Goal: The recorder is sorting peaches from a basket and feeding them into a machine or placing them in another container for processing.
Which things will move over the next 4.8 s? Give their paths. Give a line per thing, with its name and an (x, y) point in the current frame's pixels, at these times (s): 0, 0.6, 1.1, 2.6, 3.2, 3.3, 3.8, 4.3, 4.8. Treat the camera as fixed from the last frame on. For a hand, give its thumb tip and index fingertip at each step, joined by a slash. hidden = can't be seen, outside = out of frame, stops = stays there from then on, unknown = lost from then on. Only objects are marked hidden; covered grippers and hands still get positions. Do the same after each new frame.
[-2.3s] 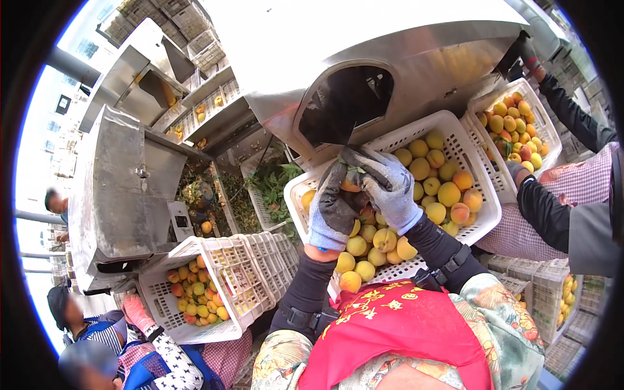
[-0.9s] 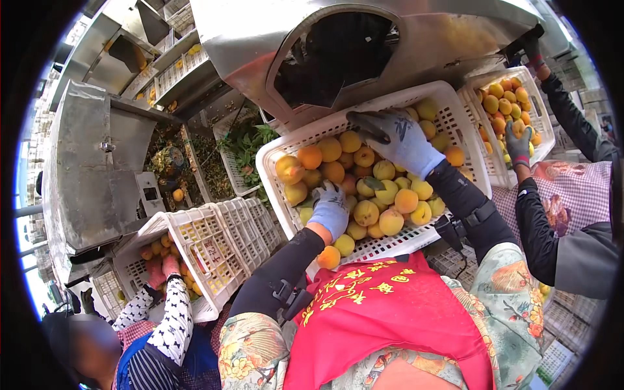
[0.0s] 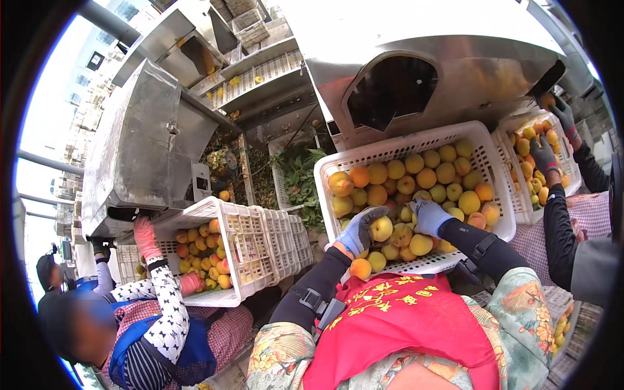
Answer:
yellow peach: (381, 229) (387, 208) (370, 186) hidden hidden hidden hidden hidden hidden
yellow peach: (405, 207) (406, 180) (382, 127) hidden hidden hidden hidden hidden hidden
yellow-orange peach: hidden hidden hidden hidden (370, 183) (365, 182) (356, 173) (368, 165) (386, 134)
yellow-orange peach: hidden hidden hidden hidden (404, 181) (402, 175) (382, 127) hidden hidden
left hand: (381, 220)/(386, 210) (392, 198)/(397, 180) (373, 179)/(374, 157) (398, 250)/(404, 220) (351, 195)/(388, 169) (348, 197)/(384, 162) (350, 184)/(354, 158) (367, 164)/(361, 145) (376, 179)/(368, 160)
right hand: (416, 231)/(412, 207) (407, 202)/(412, 160) (373, 146)/(394, 104) (430, 224)/(410, 210) (402, 202)/(422, 156) (395, 196)/(412, 153) (380, 142)/(396, 104) (374, 184)/(374, 134) (375, 153)/(405, 110)

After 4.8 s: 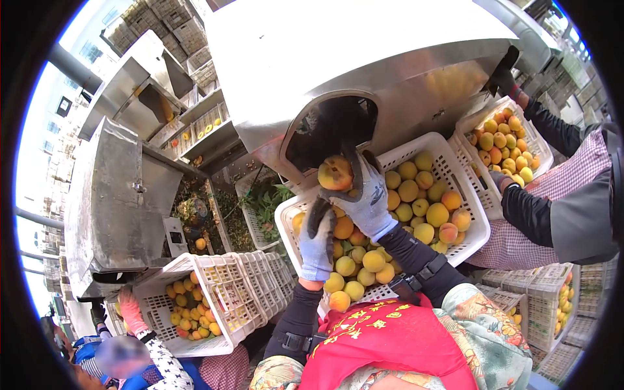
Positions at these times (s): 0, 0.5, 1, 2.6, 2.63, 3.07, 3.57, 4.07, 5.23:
blushed yellow peach: hidden hidden (346, 267) (322, 234) (325, 229) (322, 217) (325, 160) hidden hidden
orange peach: (323, 212) (323, 212) (322, 211) (323, 156) (322, 146) hidden hidden hidden hidden
yellow-orange peach: (300, 223) (300, 223) (300, 223) (300, 223) (300, 223) (300, 223) (300, 223) (311, 217) (303, 210)
yellow peach: (338, 205) (338, 205) (338, 205) (338, 205) (338, 205) (338, 205) (338, 205) (337, 206) (329, 168)
left hand: (334, 217)/(325, 199) (382, 268)/(389, 262) (350, 265)/(351, 249) (309, 212)/(322, 201) (306, 209)/(323, 200) (324, 224)/(310, 191) (330, 229)/(308, 209) (326, 221)/(309, 213) (297, 227)/(298, 197)
right hand: (328, 194)/(351, 145) (312, 141)/(327, 107) (329, 225)/(318, 199) (316, 166)/(340, 134) (316, 160)/(338, 129) (326, 236)/(325, 184) (320, 176)/(342, 135) (337, 219)/(345, 191) (327, 188)/(345, 143)

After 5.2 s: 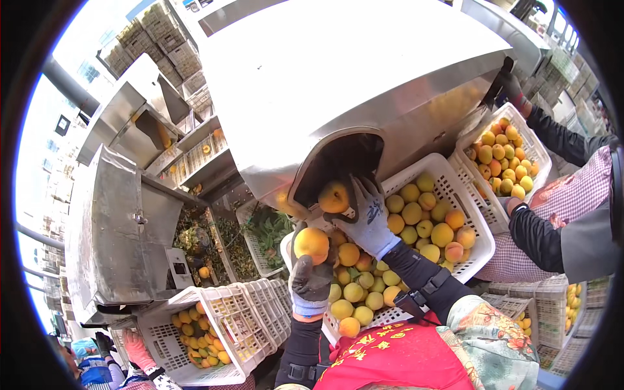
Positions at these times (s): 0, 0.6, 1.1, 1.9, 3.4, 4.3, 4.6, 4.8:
yellow-orange peach: (311, 245) (329, 244) (338, 219) hidden hidden hidden hidden hidden
large yellow peach: hidden hidden hidden hidden (327, 243) (329, 193) hidden hidden
left hand: (305, 261)/(304, 229) (320, 238)/(320, 215) (322, 222)/(330, 212) (343, 258)/(343, 245) (332, 259)/(323, 230) (342, 252)/(340, 243) (350, 260)/(347, 242) (356, 255)/(354, 241)
right hand: (332, 218)/(348, 172) (336, 268)/(339, 210) (337, 238)/(347, 184) (352, 239)/(360, 212) (323, 186)/(335, 144) (323, 209)/(339, 163) (327, 188)/(330, 149) (372, 241)/(364, 225)

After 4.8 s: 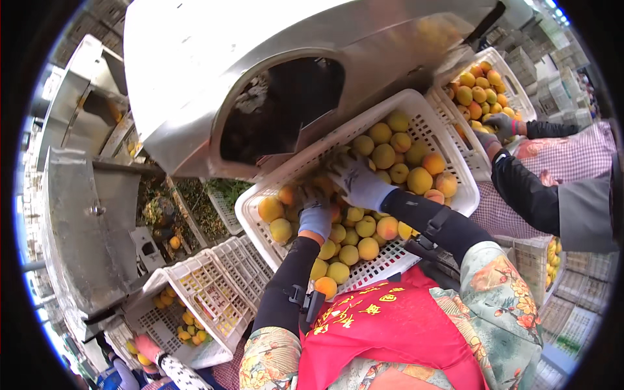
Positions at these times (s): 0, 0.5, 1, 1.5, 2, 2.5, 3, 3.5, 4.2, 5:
yellow-green peach: hidden (339, 182) (304, 173) hidden hidden hidden hidden hidden hidden hidden
yellow peach: hidden (319, 202) (275, 198) (290, 205) (291, 191) (267, 119) hidden hidden hidden hidden
yellow-green peach: hidden hidden hidden hidden hidden hidden (343, 159) (345, 170) (281, 144) hidden
yellow-orange peach: hidden hidden hidden hidden hidden hidden hidden (309, 191) (267, 204) (281, 155)
left hand: (323, 206)/(319, 190) (327, 207)/(326, 190) (261, 210)/(280, 182) (299, 215)/(274, 183) (269, 192)/(294, 178) (322, 202)/(308, 191) (330, 186)/(324, 166) (285, 196)/(327, 168) (249, 224)/(267, 183) (296, 196)/(287, 179)
right hand: (338, 191)/(327, 174) (338, 202)/(334, 162) (302, 199)/(309, 139) (259, 124)/(266, 77) (289, 221)/(289, 159) (267, 138)/(267, 97) (346, 176)/(350, 142) (364, 175)/(348, 158) (285, 165)/(293, 111) (285, 179)/(295, 121)

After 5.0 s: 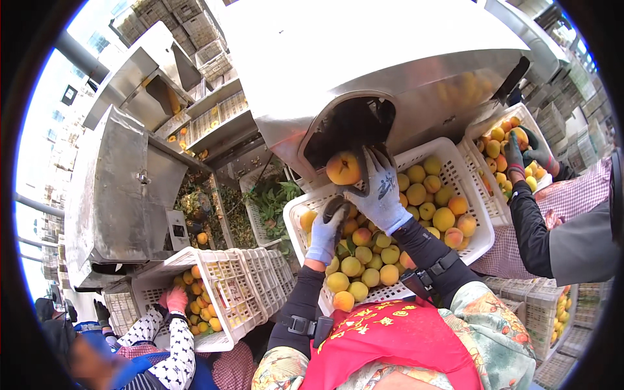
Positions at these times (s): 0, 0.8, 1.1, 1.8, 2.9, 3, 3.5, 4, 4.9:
yellow-orange peach: (309, 221) (313, 220) (315, 220) (360, 242) (337, 200) (342, 194) hidden hidden hidden
left hand: (343, 210)/(337, 196) (327, 227)/(324, 221) (334, 225)/(323, 218) (353, 218)/(367, 212) (346, 215)/(328, 183) (348, 209)/(336, 180) (368, 274)/(372, 248) (369, 261)/(371, 243) (318, 206)/(330, 187)
right hand: (341, 189)/(360, 144) (393, 222)/(396, 198) (394, 220)/(393, 202) (371, 234)/(365, 183) (336, 221)/(344, 170) (340, 217)/(350, 166) (339, 138)/(335, 121) (400, 236)/(383, 220) (351, 191)/(362, 142)

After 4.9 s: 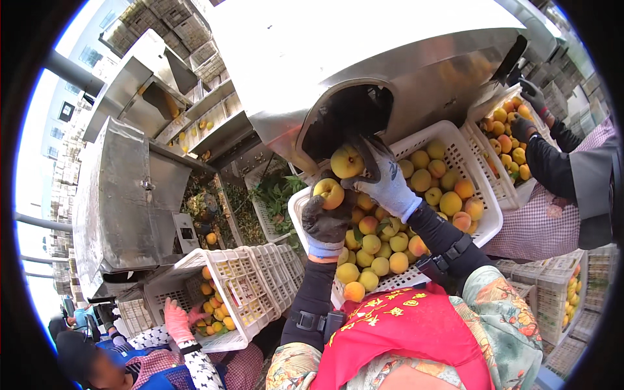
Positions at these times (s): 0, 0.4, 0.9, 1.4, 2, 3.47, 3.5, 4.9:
yellow peach: (347, 161) (326, 114) hidden hidden hidden hidden hidden hidden
yellow peach: (329, 193) (336, 192) (346, 159) hidden hidden hidden hidden hidden
yellow-orange peach: hidden hidden hidden hidden (331, 199) (335, 139) (334, 127) hidden
left hand: (318, 200)/(328, 180) (314, 190)/(335, 180) (365, 216)/(365, 208) (374, 247)/(376, 237) (319, 200)/(338, 182) (365, 215)/(364, 199) (374, 223)/(371, 205) (319, 223)/(339, 200)
right hand: (350, 182)/(357, 131) (335, 136)/(346, 96) (349, 176)/(354, 135) (366, 192)/(361, 175) (360, 205)/(367, 153) (341, 153)/(341, 115) (339, 142)/(337, 106) (357, 209)/(370, 165)

